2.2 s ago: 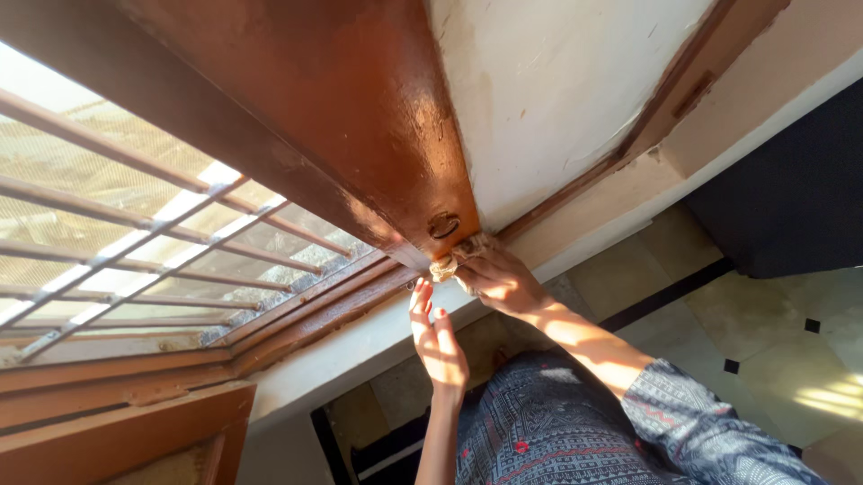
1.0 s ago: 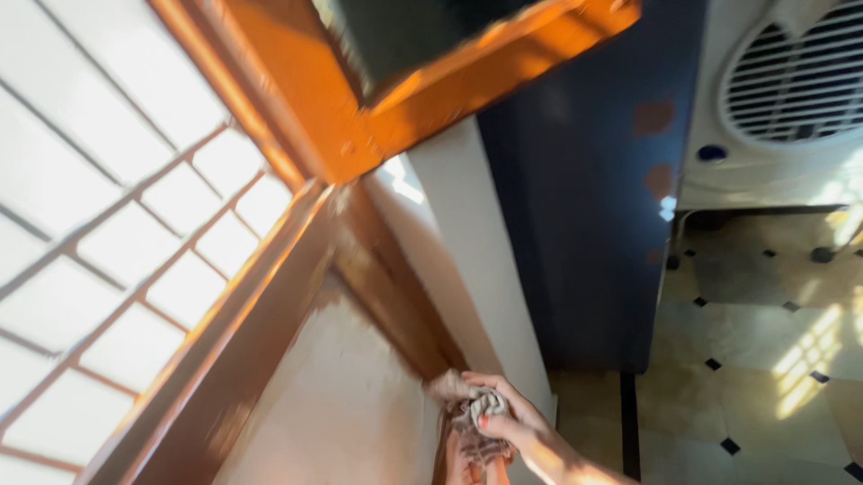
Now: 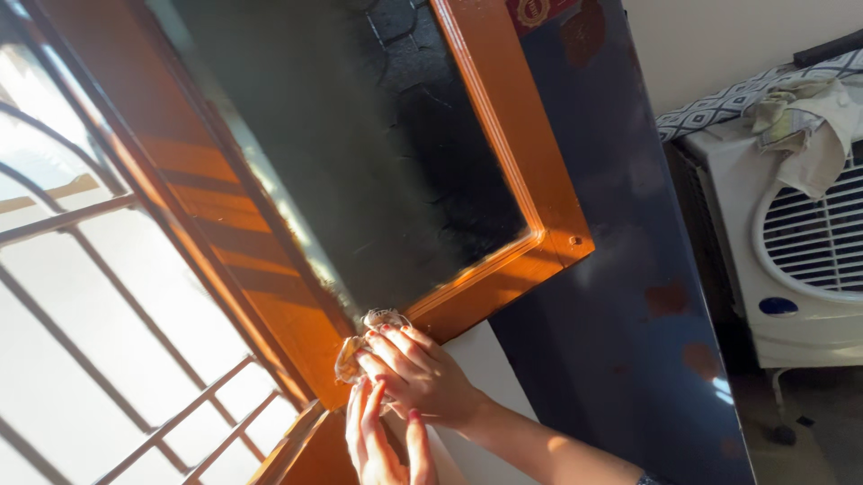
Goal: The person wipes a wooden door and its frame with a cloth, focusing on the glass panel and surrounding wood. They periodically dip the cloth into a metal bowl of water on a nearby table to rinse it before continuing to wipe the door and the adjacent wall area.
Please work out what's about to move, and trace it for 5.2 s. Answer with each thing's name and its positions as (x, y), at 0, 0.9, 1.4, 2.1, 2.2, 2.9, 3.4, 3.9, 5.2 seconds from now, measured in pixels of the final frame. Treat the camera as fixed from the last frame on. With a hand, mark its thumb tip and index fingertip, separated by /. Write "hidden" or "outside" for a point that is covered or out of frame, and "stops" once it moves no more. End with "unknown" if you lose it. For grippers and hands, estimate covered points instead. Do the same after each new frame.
crumpled beige cloth: (368, 341) (424, 311) (548, 259) (476, 44) (479, 50) (595, 176) (614, 385) hidden hidden
wooden door shutter with glass panel: (344, 148) (344, 148) (344, 148) (344, 148) (344, 148) (348, 116) (107, 131) outside outside
left hand: (413, 411)/(372, 382) (476, 369)/(442, 327) (557, 305)/(529, 259) (575, 272)/(534, 225) (577, 274)/(534, 227) (605, 298)/(561, 247) outside/(547, 480) outside unknown
right hand: (370, 380)/(362, 352) (438, 354)/(432, 325) (542, 277)/(546, 248) (454, 50)/outside (458, 57)/outside (575, 181)/(575, 183) (569, 392)/(644, 207) unknown

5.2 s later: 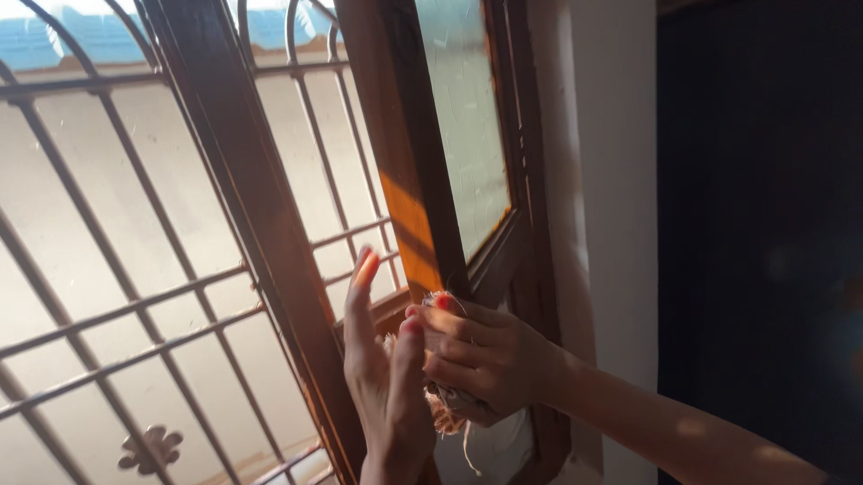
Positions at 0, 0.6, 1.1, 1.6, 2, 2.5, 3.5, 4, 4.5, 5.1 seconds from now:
crumpled beige cloth: (442, 384) (387, 392) (439, 220) (425, 247) (365, 265) (501, 218) (279, 119) (360, 88) (424, 64) outside
wooden door shutter with glass panel: (461, 121) (423, 118) (410, 113) (397, 80) stops
left hand: (407, 322)/(367, 258) (392, 271)/(337, 224) (354, 263)/(318, 223) (346, 264)/(313, 229) (340, 265)/(307, 232) (342, 268)/(310, 238) (358, 255)/(311, 212) (384, 239)/(352, 181) (353, 113)/(329, 75) (343, 57)/(313, 3)
right hand: (437, 377)/(419, 353) (376, 371)/(354, 353) (446, 225)/(443, 207) (417, 272)/(431, 222) (370, 299)/(357, 266) (499, 229)/(501, 203) (286, 139)/(278, 86) (342, 283)/(336, 239) (410, 78)/(416, 36) (316, 43)/outside

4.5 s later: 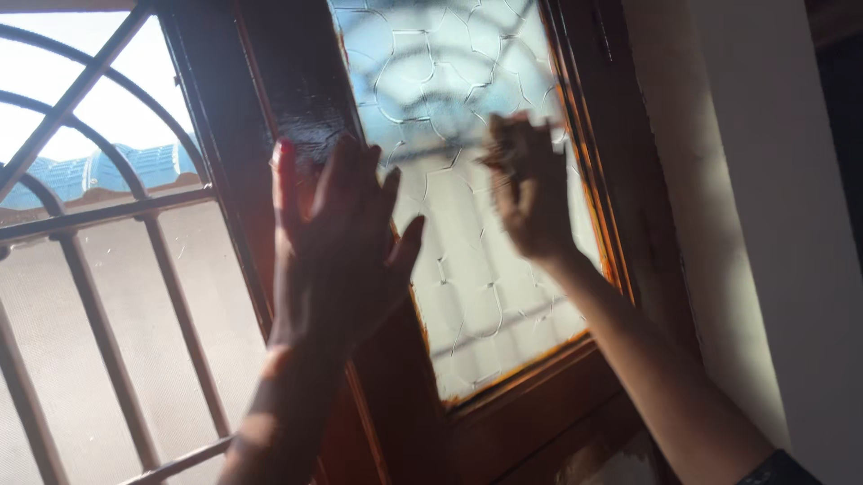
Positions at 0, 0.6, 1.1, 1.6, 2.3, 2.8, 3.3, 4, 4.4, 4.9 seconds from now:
crumpled beige cloth: (510, 145) (387, 72) (440, 77) (381, 181) outside outside outside outside outside (582, 22)
left hand: (421, 218)/(389, 173) (407, 149)/(369, 90) (395, 129)/(330, 66) (336, 113)/(308, 54) outside outside outside outside outside (645, 93)/(611, 49)
right hand: (493, 165)/(498, 115) (376, 137)/(370, 81) (441, 86)/(438, 49) (364, 232)/(337, 181) outside outside outside outside outside (570, 121)/(582, 84)

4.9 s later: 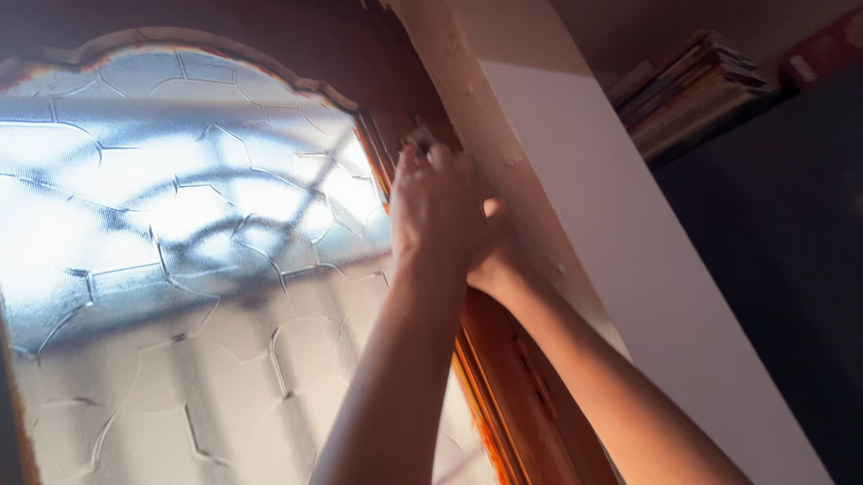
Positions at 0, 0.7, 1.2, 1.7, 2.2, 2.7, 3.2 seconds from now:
crumpled beige cloth: (422, 143) (462, 180) (467, 196) (447, 264) (246, 130) (319, 165) (162, 58)
left hand: (496, 208)/(452, 166) (504, 242)/(467, 185) (527, 262)/(476, 220) (483, 374)/(448, 300) (311, 210)/(254, 124) (381, 254)/(347, 167) (206, 150)/(161, 57)
right hand: (431, 242)/(438, 203) (453, 254)/(450, 205) (509, 247)/(476, 215) (450, 317)/(451, 269) (244, 209)/(264, 145) (285, 203)/(318, 146) (135, 121)/(150, 47)

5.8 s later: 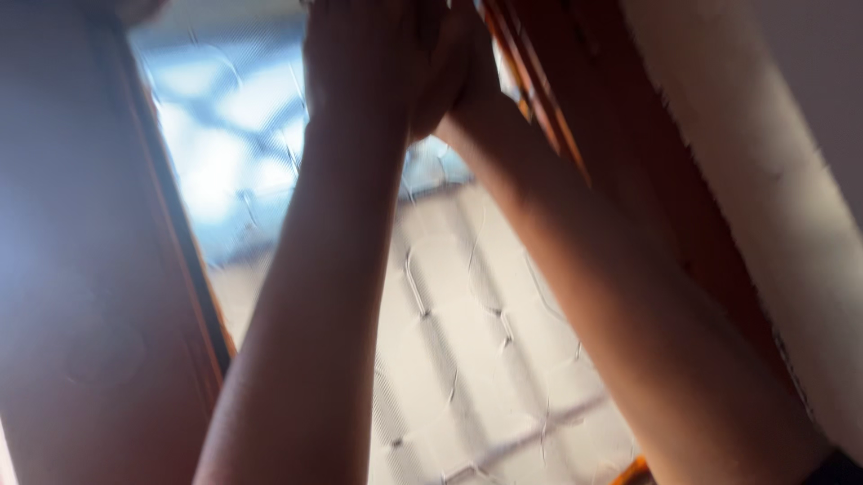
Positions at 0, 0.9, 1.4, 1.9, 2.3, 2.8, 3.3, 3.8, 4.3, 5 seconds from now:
crumpled beige cloth: hidden outside (448, 35) (249, 75) (106, 100) (11, 86) (45, 132) (53, 277) (70, 348) outside
left hand: (451, 32)/outside (507, 72)/outside (519, 112)/(458, 28) (327, 170)/(218, 47) (217, 192)/(159, 137) (178, 260)/outside (125, 247)/outside outside outside/(43, 433) outside
right hand: (379, 239)/(376, 165) (424, 74)/outside (431, 131)/(447, 51) (260, 179)/(234, 99) (153, 206)/(148, 160) (30, 227)/outside (70, 241)/(8, 112) (53, 441)/(38, 321) outside/(40, 393) outside

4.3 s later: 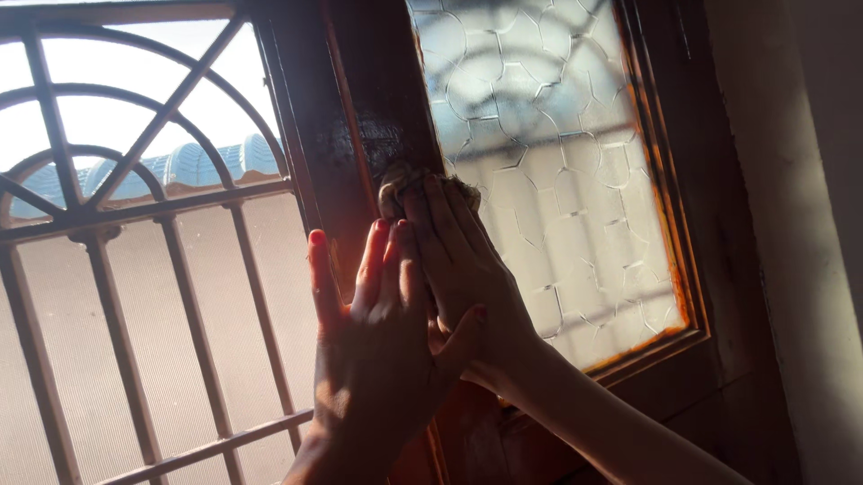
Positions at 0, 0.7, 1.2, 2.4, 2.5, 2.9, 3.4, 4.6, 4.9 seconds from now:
crumpled beige cloth: (418, 193) (460, 299) (566, 109) (580, 332) (628, 361) (629, 379) (483, 442) (653, 378) (674, 293)
left hand: (480, 312)/(402, 235) (538, 428)/(460, 350) (618, 203)/(565, 119) (653, 430)/(580, 383) (668, 452)/(598, 403) outside/(560, 415) outside/(512, 472) outside/(647, 429) (740, 458)/(678, 383)
right hand: (410, 285)/(406, 213) (472, 389)/(458, 309) (551, 178)/(565, 112) (605, 398)/(570, 346) (656, 386)/(619, 338) (651, 403)/(633, 353) outside/(458, 452) (635, 424)/(642, 377) (670, 296)/(698, 242)

